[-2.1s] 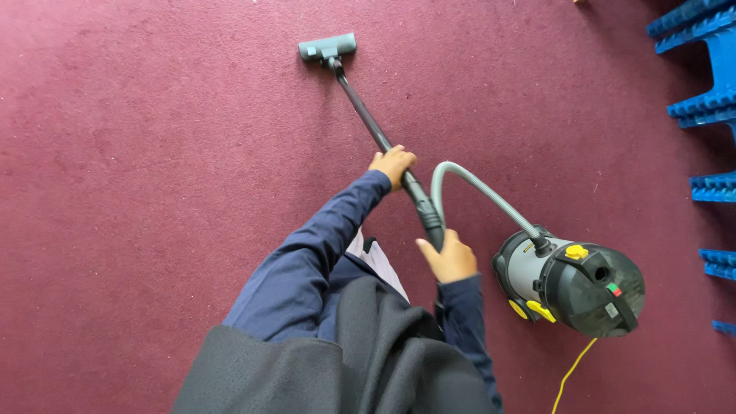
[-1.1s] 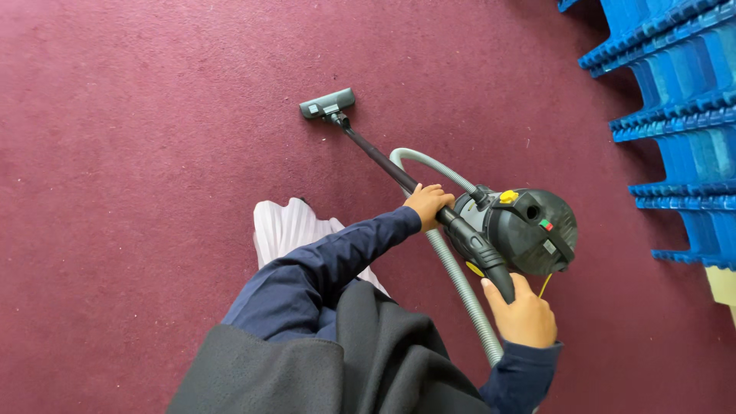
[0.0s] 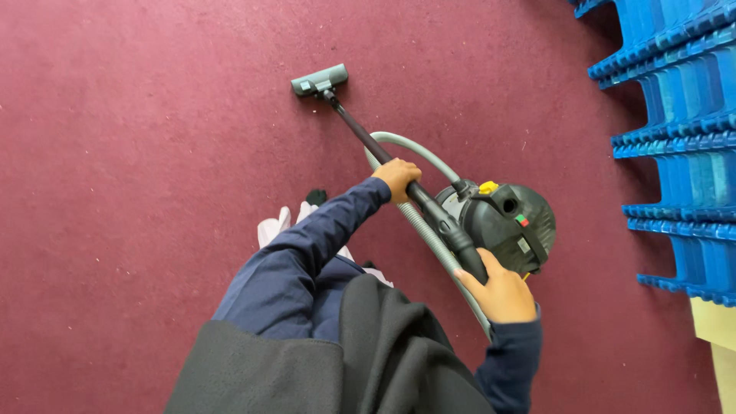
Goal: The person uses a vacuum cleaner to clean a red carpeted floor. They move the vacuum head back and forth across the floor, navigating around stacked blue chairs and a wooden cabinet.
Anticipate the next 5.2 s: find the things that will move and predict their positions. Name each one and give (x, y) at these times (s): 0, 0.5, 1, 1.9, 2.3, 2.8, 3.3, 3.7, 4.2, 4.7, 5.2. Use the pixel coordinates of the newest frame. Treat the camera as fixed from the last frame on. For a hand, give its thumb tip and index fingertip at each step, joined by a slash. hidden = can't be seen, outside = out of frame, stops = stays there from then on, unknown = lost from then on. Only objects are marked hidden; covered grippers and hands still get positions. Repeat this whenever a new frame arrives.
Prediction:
vacuum cleaner wand with floor head and hose: (388, 161) (395, 193) (342, 119) (316, 104) (338, 109) (231, 83) (271, 86) (399, 91) (383, 74) (382, 77) outside
left hand: (411, 197)/(414, 186) (427, 221)/(429, 211) (372, 159)/(375, 131) (349, 113)/(349, 107) (379, 107)/(375, 103) (288, 97)/(256, 77) (316, 103)/(300, 79) (432, 108)/(433, 95) (412, 99)/(412, 92) (415, 112)/(414, 101) (340, 31)/(339, 23)
right hand: (458, 273)/(480, 252) (487, 298)/(500, 271) (411, 199)/(421, 173) (416, 134)/(412, 116) (456, 114)/(451, 94) (322, 93)/(326, 72) (382, 85)/(386, 71) (524, 130)/(531, 106) (484, 135)/(486, 96) (495, 142)/(489, 97) (399, 43)/outside

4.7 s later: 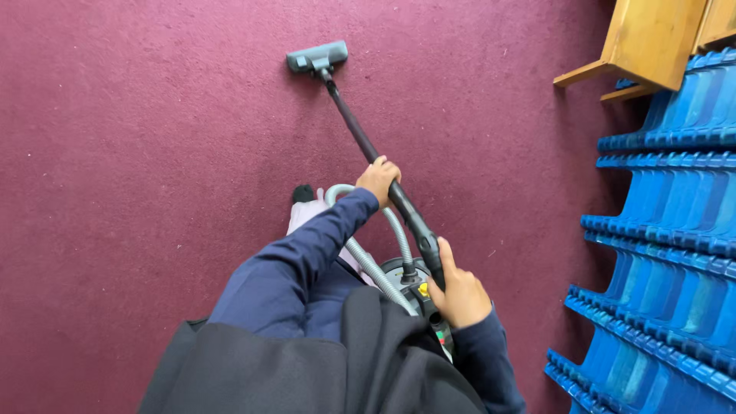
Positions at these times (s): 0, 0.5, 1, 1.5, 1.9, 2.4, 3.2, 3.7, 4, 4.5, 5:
vacuum cleaner wand with floor head and hose: (370, 153) (333, 41) (265, 84) (206, 3) outside outside outside outside outside outside outside
left hand: (393, 192)/(397, 183) (364, 81)/(366, 74) (311, 106)/(308, 97) (273, 50)/(242, 13) (206, 19)/outside outside outside outside outside outside outside
right hand: (428, 281)/(445, 237) (390, 144)/(401, 96) (352, 167)/(340, 119) (290, 64)/(281, 19) (230, 26)/outside outside outside outside outside outside outside

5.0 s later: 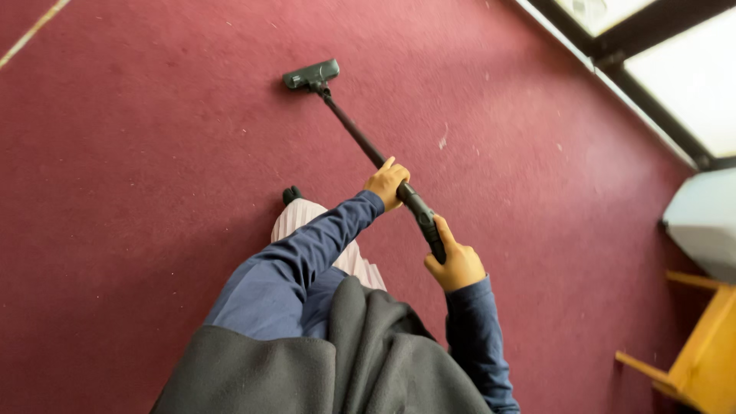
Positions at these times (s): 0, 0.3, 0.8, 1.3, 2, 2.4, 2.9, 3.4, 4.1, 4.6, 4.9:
vacuum cleaner wand with floor head and hose: (375, 156) (432, 207) (454, 221) (442, 240) (444, 262) (449, 223) (485, 107) (505, 81) (481, 128) (522, 139) (531, 111)
left hand: (402, 190)/(402, 183) (447, 247)/(452, 239) (450, 256)/(457, 253) (432, 287)/(442, 280) (436, 303)/(446, 297) (439, 254)/(454, 244) (467, 155)/(487, 140) (490, 136)/(505, 124) (468, 171)/(479, 170) (515, 195)/(522, 194) (521, 158)/(527, 155)
right hand: (430, 259)/(439, 217) (457, 324)/(480, 286) (439, 321)/(470, 301) (422, 358)/(455, 336) (431, 381)/(460, 351) (434, 318)/(461, 296) (465, 175)/(493, 160) (493, 158)/(519, 142) (477, 213)/(508, 213) (551, 234)/(574, 241) (537, 194)/(559, 203)

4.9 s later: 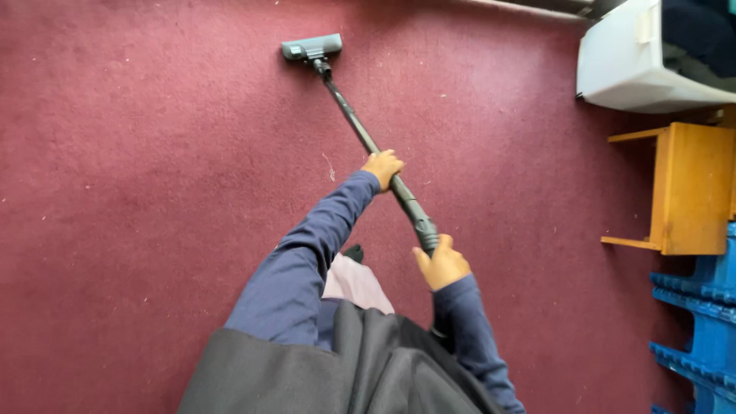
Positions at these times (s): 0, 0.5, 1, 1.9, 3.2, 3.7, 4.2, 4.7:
vacuum cleaner wand with floor head and hose: (369, 145) (375, 137) (372, 141) (421, 139) (451, 100) (387, 141) (289, 167) (286, 54)
left hand: (395, 178)/(399, 172) (395, 169)/(400, 164) (392, 180)/(398, 175) (435, 176)/(441, 171) (452, 137)/(459, 129) (408, 173)/(411, 165) (328, 173)/(327, 169) (332, 77)/(331, 73)
right hand: (416, 249)/(442, 239) (417, 241)/(442, 236) (414, 252)/(439, 243) (476, 258)/(507, 249) (493, 202)/(509, 163) (461, 245)/(459, 198) (380, 235)/(378, 198) (379, 139)/(375, 96)

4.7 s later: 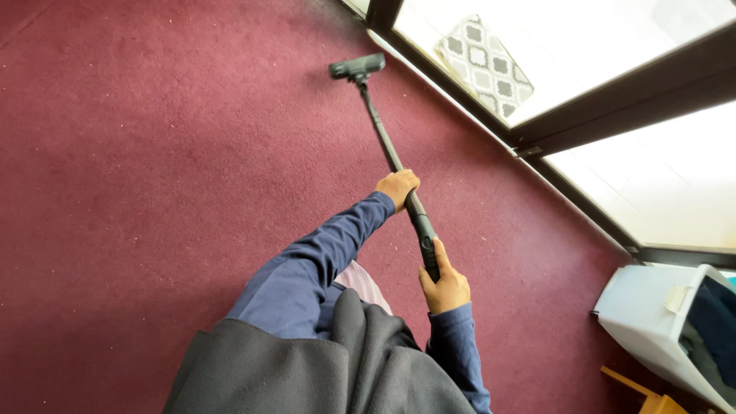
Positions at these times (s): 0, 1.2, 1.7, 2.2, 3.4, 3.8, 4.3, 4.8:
vacuum cleaner wand with floor head and hose: (393, 160) (302, 23) outside outside outside outside outside (339, 15)
left hand: (412, 190)/(413, 188) (331, 63)/(326, 37) (291, 35)/(281, 8) (364, 32)/outside (424, 36)/(425, 20) (410, 16)/(411, 12) (380, 39)/(380, 32) (377, 59)/(377, 57)
right hand: (421, 267)/(439, 235) (359, 77)/(361, 43) (338, 22)/outside (416, 26)/outside (466, 6)/outside outside (404, 32)/(416, 19) (393, 64)/(408, 48)

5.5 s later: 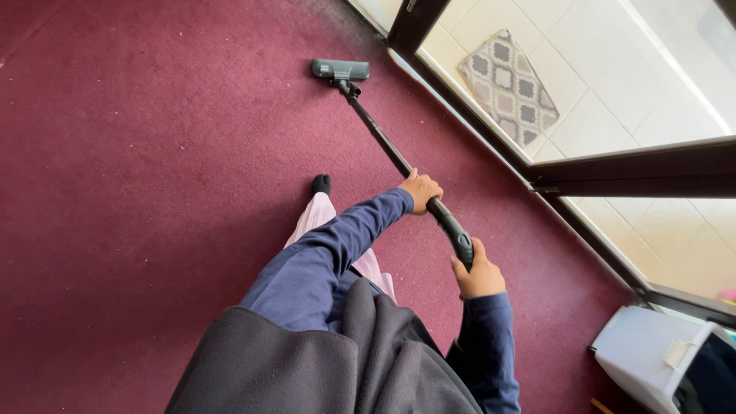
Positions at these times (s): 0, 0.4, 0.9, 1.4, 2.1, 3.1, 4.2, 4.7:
vacuum cleaner wand with floor head and hose: (401, 164) (388, 118) (375, 168) (364, 75) (365, 66) (389, 171) (296, 291) (273, 339)
left hand: (427, 205)/(435, 201) (406, 148)/(413, 144) (407, 208)/(407, 203) (399, 107)/(396, 101) (398, 109)/(401, 103) (425, 198)/(422, 194) (334, 316)/(336, 309) (319, 345)/(318, 341)
right hand: (453, 258)/(469, 241) (423, 202)/(439, 186) (431, 267)/(444, 238) (423, 150)/(430, 116) (430, 141)/(434, 115) (454, 271)/(456, 225) outside/(343, 372) outside

